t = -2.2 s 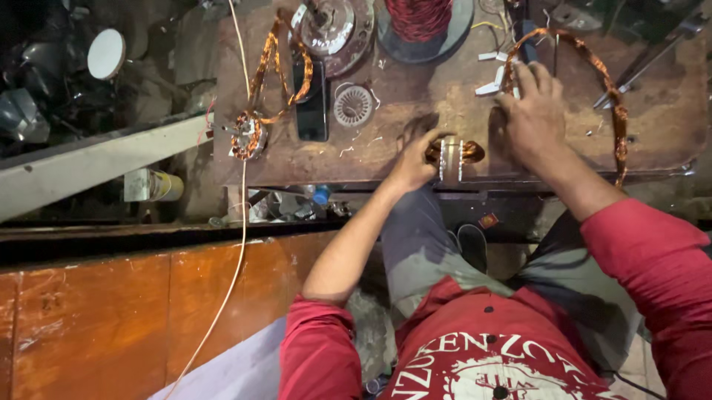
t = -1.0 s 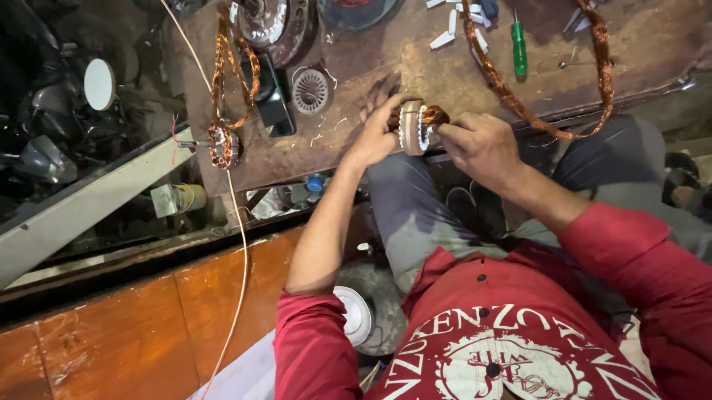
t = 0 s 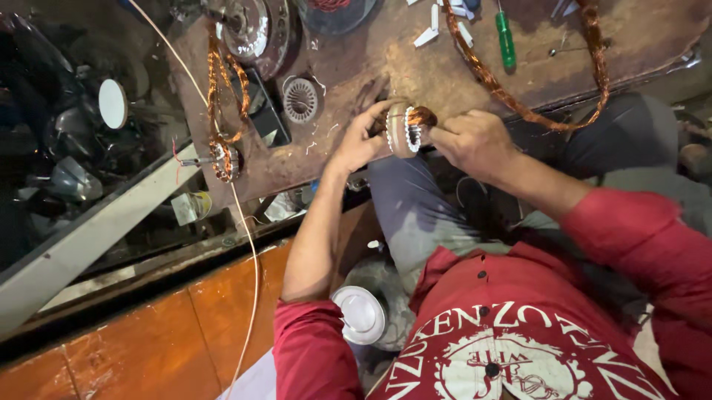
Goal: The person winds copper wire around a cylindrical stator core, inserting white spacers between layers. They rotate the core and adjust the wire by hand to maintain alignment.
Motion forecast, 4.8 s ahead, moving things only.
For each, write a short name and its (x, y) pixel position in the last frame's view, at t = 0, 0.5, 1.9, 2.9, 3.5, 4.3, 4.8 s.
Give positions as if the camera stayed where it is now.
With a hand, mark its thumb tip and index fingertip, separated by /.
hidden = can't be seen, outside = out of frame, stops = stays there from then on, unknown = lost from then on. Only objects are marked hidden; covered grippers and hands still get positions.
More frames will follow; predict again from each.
cylindrical stator core with copper windings and white slot liners: (405, 129) (401, 123) (404, 122) (401, 122) (401, 130) (405, 135) (395, 140)
left hand: (388, 136)/(398, 98) (382, 138)/(399, 101) (399, 123)/(386, 83) (412, 115)/(372, 92) (414, 169)/(407, 153) (413, 165)/(411, 154) (412, 161)/(362, 135)
right hand: (430, 141)/(439, 141) (440, 147)/(424, 131) (456, 140)/(469, 89) (410, 162)/(398, 145) (419, 160)/(410, 148) (429, 160)/(418, 153) (421, 159)/(405, 120)

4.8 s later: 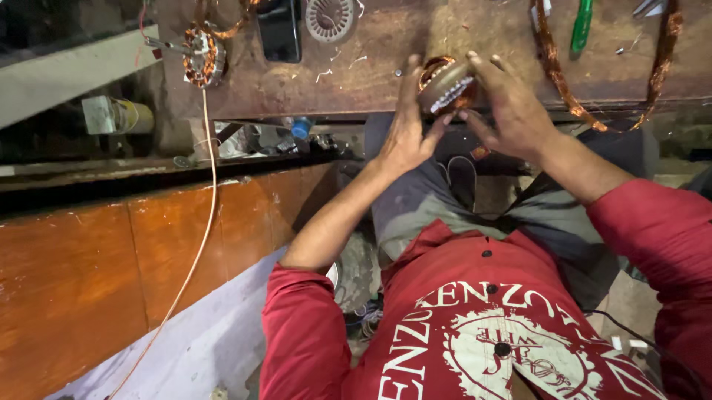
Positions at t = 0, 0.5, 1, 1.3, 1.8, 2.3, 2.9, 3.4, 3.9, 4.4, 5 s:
cylindrical stator core with copper windings and white slot liners: (446, 87) (450, 86) (444, 81) (423, 68) (452, 67) (451, 60) (443, 70) (438, 67) (447, 60) (470, 54) (460, 61)
left hand: (447, 118)/(415, 68) (445, 116)/(422, 68) (470, 118)/(444, 98) (442, 70)/(436, 69) (429, 98)/(435, 68) (426, 105)/(432, 84) (440, 109)/(442, 91) (436, 107)/(441, 97) (447, 111)/(443, 86) (472, 62)/(459, 55) (449, 82)/(445, 62)
right hand: (463, 116)/(476, 63) (471, 105)/(477, 71) (471, 132)/(472, 83) (469, 145)/(462, 114) (473, 149)/(480, 136) (461, 111)/(457, 78) (457, 104)/(452, 86) (460, 103)/(450, 92) (466, 106)/(463, 82) (463, 103)/(472, 79) (472, 95)/(480, 75)

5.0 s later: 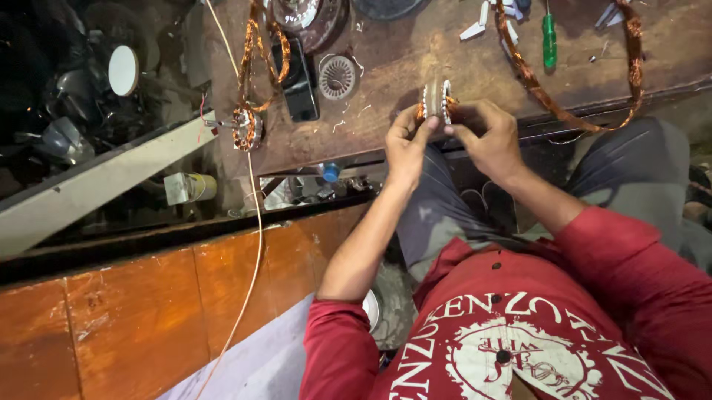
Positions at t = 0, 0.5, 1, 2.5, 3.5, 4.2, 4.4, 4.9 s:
thin strand of copper wire: hidden hidden hidden hidden (463, 201) (478, 188) (502, 177) (583, 154)
left hand: (434, 121)/(429, 105) (424, 127)/(421, 113) (423, 126)/(424, 115) (433, 158)/(419, 145) (474, 233)/(475, 219) (445, 180)/(437, 185) (445, 185)/(435, 189) (485, 208)/(483, 169)
right hand: (452, 129)/(456, 112) (452, 128)/(455, 112) (448, 116)/(451, 111) (468, 130)/(454, 105) (438, 167)/(443, 156) (513, 184)/(511, 170) (573, 170)/(573, 155) (599, 164)/(600, 155)

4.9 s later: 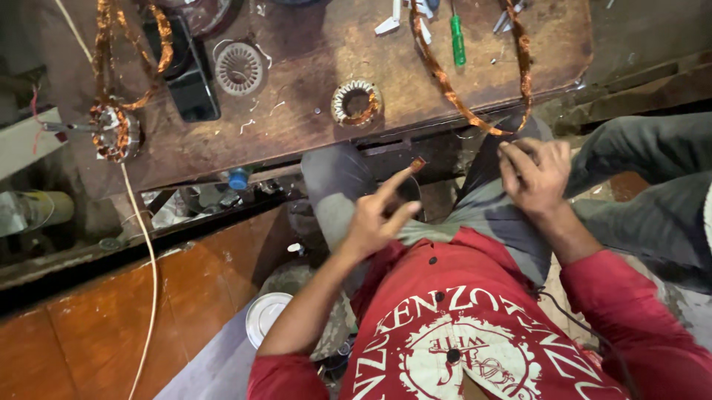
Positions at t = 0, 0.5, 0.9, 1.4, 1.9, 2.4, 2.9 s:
large oval coil of copper wire: (472, 49) (465, 54) (453, 48) (448, 51) (449, 59) stops
thin strand of copper wire: (489, 146) (525, 135) (520, 135) (517, 149) (503, 152) hidden hidden
left hand: (415, 207)/(407, 168) (483, 113)/(495, 125) (458, 100)/(471, 113) (449, 107)/(455, 122) (458, 144)/(453, 138) (442, 205)/(434, 189) (426, 216)/(422, 199)
right hand: (503, 154)/(504, 146) (527, 148)/(532, 143) (527, 165)/(537, 159) (536, 157)/(546, 154) (529, 160)/(531, 141) (473, 108)/(459, 88) unknown

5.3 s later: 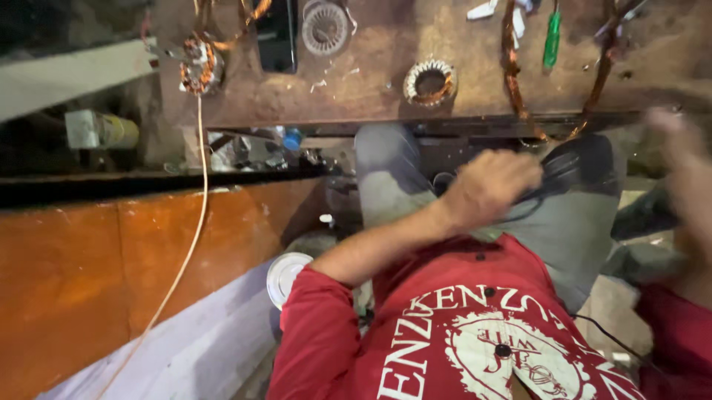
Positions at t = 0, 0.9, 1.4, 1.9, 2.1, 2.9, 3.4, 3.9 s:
left hand: (524, 191)/(539, 176) (425, 97)/(458, 116) (429, 111)/(463, 123) (440, 113)/(470, 124) (440, 110)/(468, 128) (432, 89)/(464, 107) (434, 95)/(452, 120) (433, 93)/(468, 113)
right hand: (569, 138)/(590, 105) (468, 122)/(467, 114) (474, 135)/(474, 124) (483, 134)/(483, 120) (486, 129)/(490, 124) (485, 107)/(494, 81) (475, 113)/(485, 73) (486, 96)/(485, 89)

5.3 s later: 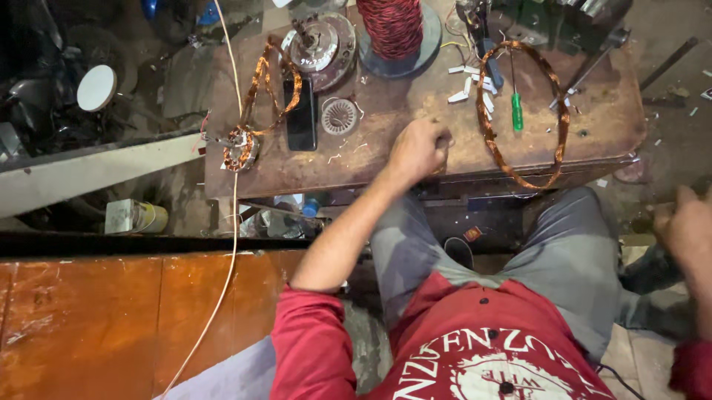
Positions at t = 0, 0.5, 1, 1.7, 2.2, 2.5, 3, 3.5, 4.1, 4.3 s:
cylindrical stator core with copper windings and white slot liners: (427, 147) (427, 147) (427, 147) (446, 143) (428, 152) (425, 149) (436, 150) (424, 155) (433, 149) (438, 156)
left hand: (447, 139)/(448, 137) (451, 140)/(461, 126) (425, 121)/(419, 111) (408, 144)/(404, 138) (399, 147)/(394, 130) (401, 144)/(397, 128) (408, 139)/(406, 124) (420, 132)/(416, 128) (427, 142)/(417, 137) (427, 147)/(421, 146)

